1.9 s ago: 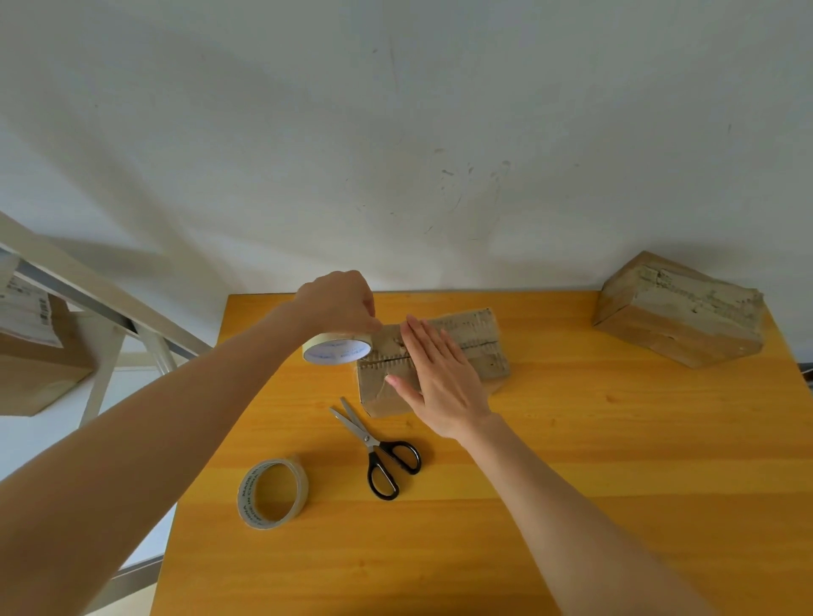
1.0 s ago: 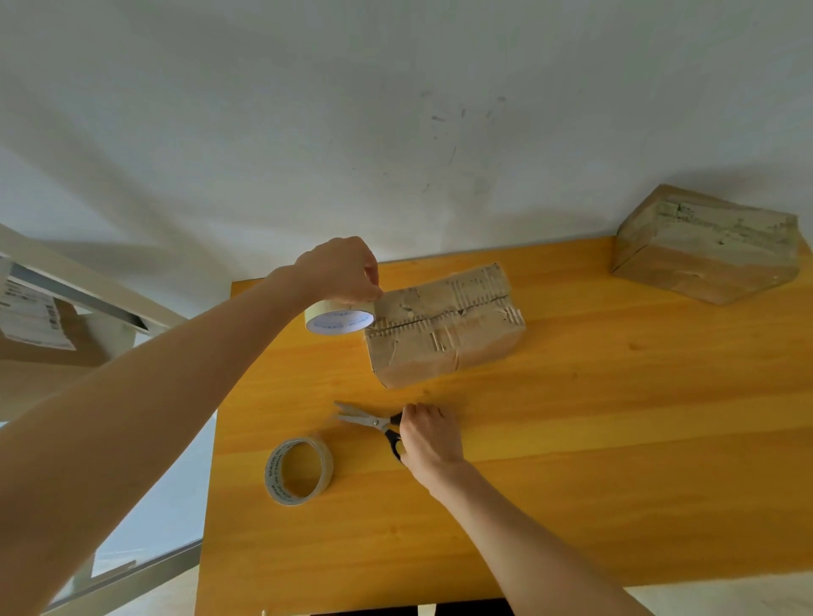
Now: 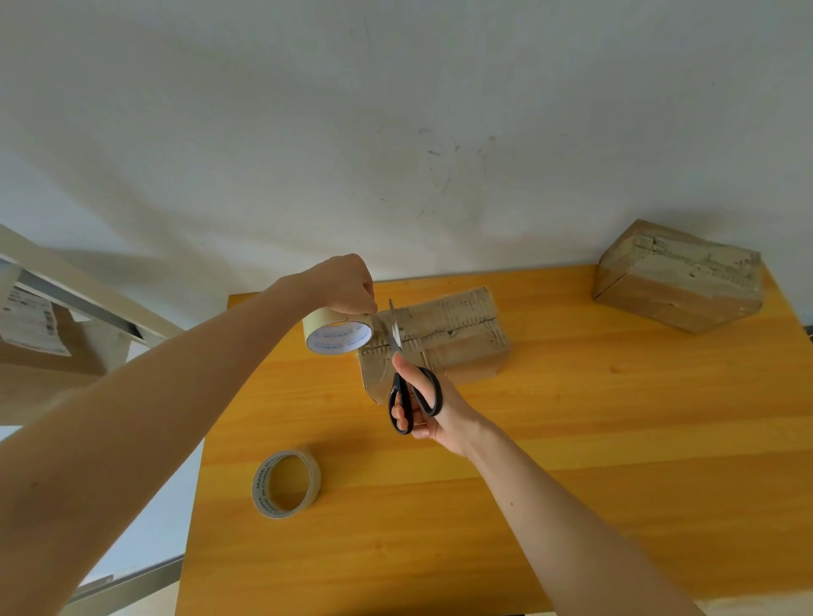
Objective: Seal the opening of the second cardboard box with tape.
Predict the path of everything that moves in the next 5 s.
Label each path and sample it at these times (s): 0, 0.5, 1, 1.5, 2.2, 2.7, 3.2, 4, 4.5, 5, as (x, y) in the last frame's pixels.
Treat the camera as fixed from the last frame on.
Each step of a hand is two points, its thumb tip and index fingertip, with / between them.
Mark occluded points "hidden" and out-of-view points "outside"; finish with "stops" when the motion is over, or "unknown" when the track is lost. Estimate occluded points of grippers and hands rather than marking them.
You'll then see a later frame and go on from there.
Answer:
tape roll with white core: (338, 330) (326, 331) (288, 346) (286, 378) (311, 394) (302, 382) stops
black-handled scissors: (403, 368) (408, 369) (383, 403) (398, 473) (400, 458) stops
left hand: (371, 305)/(370, 307) (351, 308)/(354, 311) (322, 316)/(308, 316) (310, 358)/(301, 359) (339, 386)/(331, 385) (319, 386)/(322, 374) (323, 378)/(313, 355) (407, 340)/(391, 306) (406, 298)/(396, 309) (406, 299)/(394, 316)
right hand: (387, 358)/(396, 407) (386, 365)/(408, 408) (352, 418)/(386, 430) (397, 484)/(422, 452) (426, 471)/(424, 447) (413, 484)/(422, 459) (385, 369)/(388, 335) (426, 340)/(419, 300) (414, 289)/(418, 260) (433, 290)/(442, 272)

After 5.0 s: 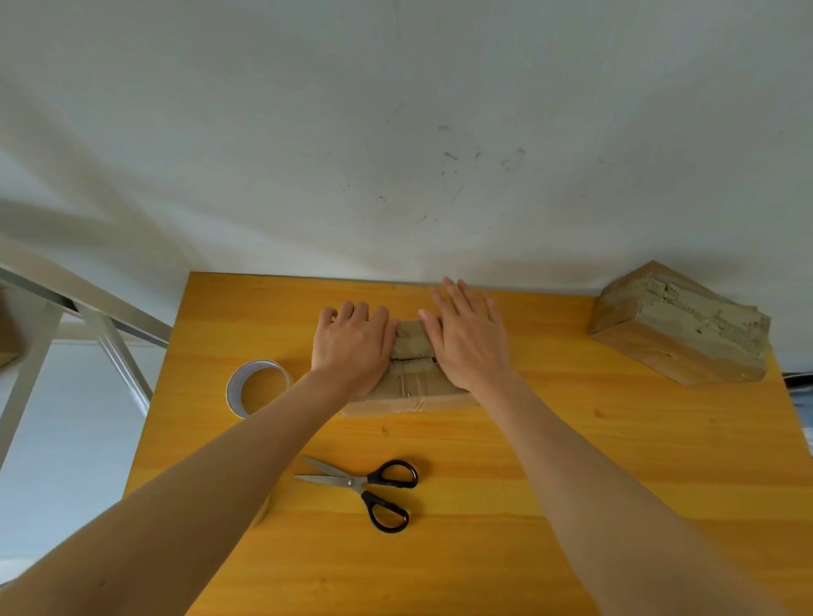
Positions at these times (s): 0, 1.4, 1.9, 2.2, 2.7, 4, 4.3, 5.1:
small cardboard box: (412, 365) (411, 366) (409, 367) (401, 367) (411, 362) (436, 372) stops
tape roll with white core: (260, 390) (260, 390) (260, 390) (260, 390) (260, 390) (260, 390) (258, 388) (289, 348)
left hand: (391, 317)/(374, 329) (384, 400)/(388, 347) (390, 392)/(380, 337) (399, 399)/(347, 323) (416, 402)/(396, 316) (338, 417)/(366, 344) (286, 418)/(284, 367) (281, 372)/(283, 384)
right hand: (423, 310)/(435, 287) (382, 430)/(403, 337) (417, 403)/(433, 324) (423, 407)/(459, 314) (399, 407)/(415, 312) (473, 419)/(475, 353) (431, 429)/(416, 376) (299, 361)/(306, 321)

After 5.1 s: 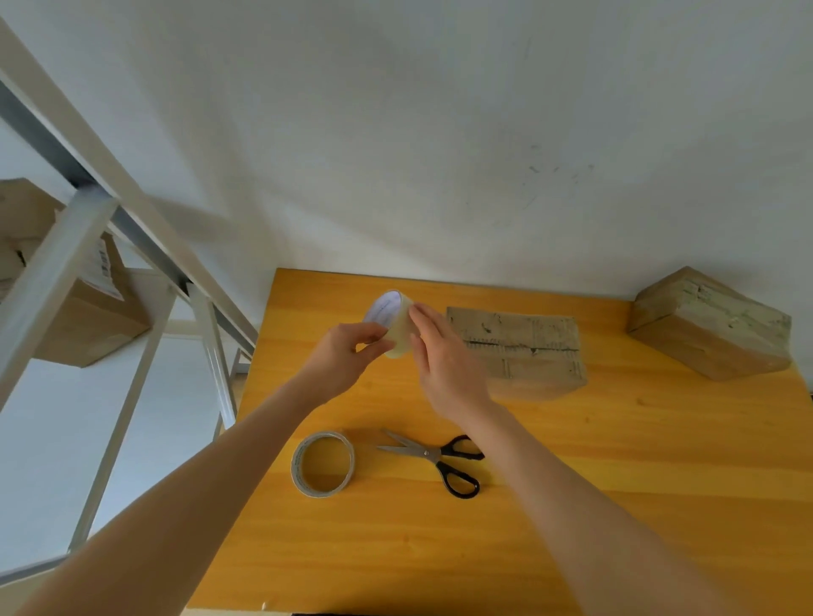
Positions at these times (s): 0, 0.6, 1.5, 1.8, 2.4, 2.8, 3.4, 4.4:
small cardboard box: (512, 352) (512, 352) (512, 352) (512, 352) (512, 352) (505, 348) (505, 346) (477, 333)
tape roll with white core: (393, 324) (393, 327) (391, 340) (374, 342) (372, 341) (375, 344) (373, 335) (410, 280)
left hand: (392, 341)/(395, 350) (388, 329)/(387, 337) (402, 320)/(369, 332) (397, 330)/(367, 341) (401, 331)/(389, 330) (403, 333)/(390, 334) (398, 351)/(402, 306) (382, 268)/(397, 270)
right hand: (413, 329)/(412, 300) (426, 315)/(421, 309) (466, 310)/(461, 316) (468, 318)/(464, 322) (460, 321)/(468, 332) (439, 320)/(458, 283) (431, 372)/(437, 286) (466, 349)/(517, 257)

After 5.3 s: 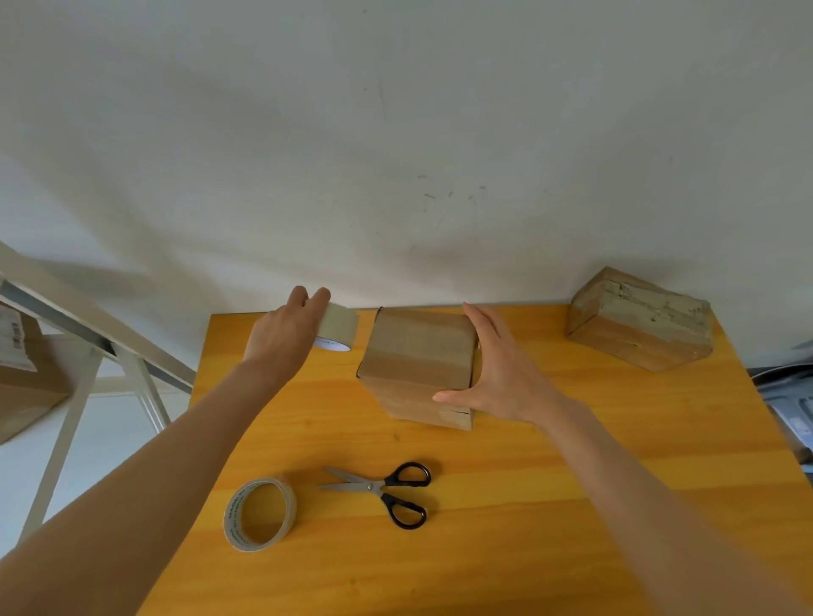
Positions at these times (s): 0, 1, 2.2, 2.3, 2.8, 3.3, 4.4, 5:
small cardboard box: (419, 363) (443, 370) (369, 381) (372, 381) (387, 384) (387, 379) (393, 377) (394, 371)
tape roll with white core: (330, 326) (368, 345) (383, 343) (402, 356) (403, 362) (399, 360) (356, 341) (319, 328)
left hand: (304, 329)/(314, 300) (339, 347)/(360, 308) (366, 339)/(366, 323) (379, 349)/(379, 337) (376, 363)/(383, 343) (370, 357)/(383, 327) (329, 347)/(339, 324) (284, 329)/(294, 302)
right hand: (428, 394)/(461, 298) (417, 384)/(448, 288) (384, 410)/(412, 326) (391, 420)/(423, 339) (415, 437)/(439, 358) (417, 429)/(440, 351) (418, 425)/(444, 348) (425, 424)/(450, 346)

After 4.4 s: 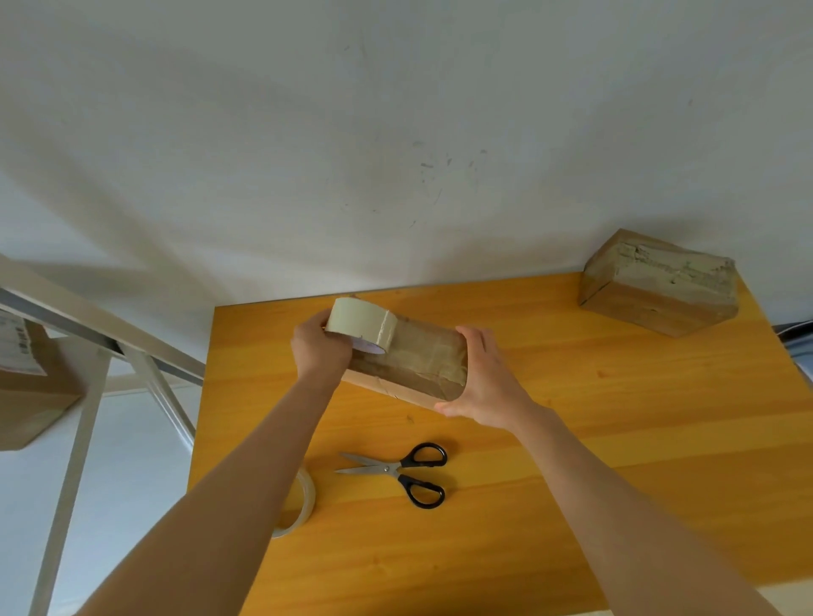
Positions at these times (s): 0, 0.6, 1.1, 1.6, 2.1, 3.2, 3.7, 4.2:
small cardboard box: (401, 359) (402, 352) (412, 352) (412, 350) (402, 349) (358, 343) (420, 354) (425, 353)
tape roll with white core: (361, 325) (322, 314) (310, 315) (317, 323) (318, 330) (319, 289) (405, 292) (414, 295)
left hand: (334, 332)/(342, 309) (286, 317)/(294, 288) (287, 326)/(295, 290) (287, 337)/(300, 302) (287, 342)/(312, 299) (280, 288)/(274, 236) (380, 292)/(385, 275) (378, 291)/(390, 269)
right hand: (430, 406)/(453, 326) (437, 405)/(459, 323) (449, 403)/(465, 321) (449, 402)/(464, 320) (359, 381)/(387, 275) (337, 355)/(371, 254) (410, 370)/(443, 275) (420, 371)/(443, 274)

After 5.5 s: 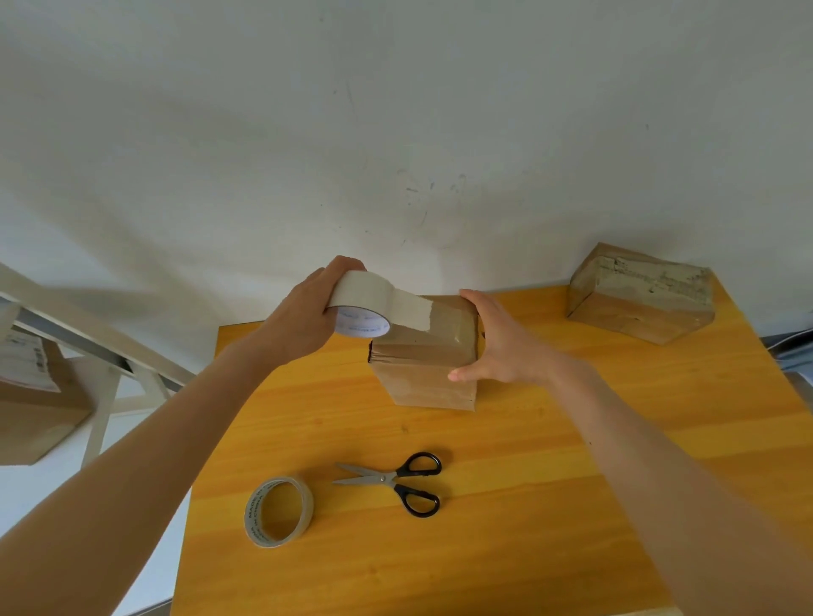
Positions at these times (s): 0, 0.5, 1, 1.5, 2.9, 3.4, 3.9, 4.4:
small cardboard box: (426, 351) (440, 343) stops
tape roll with white core: (361, 305) (381, 304) (382, 311) (385, 308) (380, 316) stops
black-handled scissors: (391, 478) (391, 478) (391, 478) (391, 478) (424, 470) (473, 402) (462, 359) (452, 356)
left hand: (325, 301)/(363, 272) (370, 300)/(370, 291) (402, 326)/(366, 307) (411, 298)/(366, 304) (428, 294)/(409, 298) (427, 296)/(418, 295) stops
right hand: (443, 376)/(459, 288) (450, 364)/(473, 281) (424, 360)/(455, 292) (424, 360)/(448, 295) (423, 501)/(444, 475) (470, 406)/(455, 442) (461, 350)/(443, 396) (443, 356)/(442, 397)

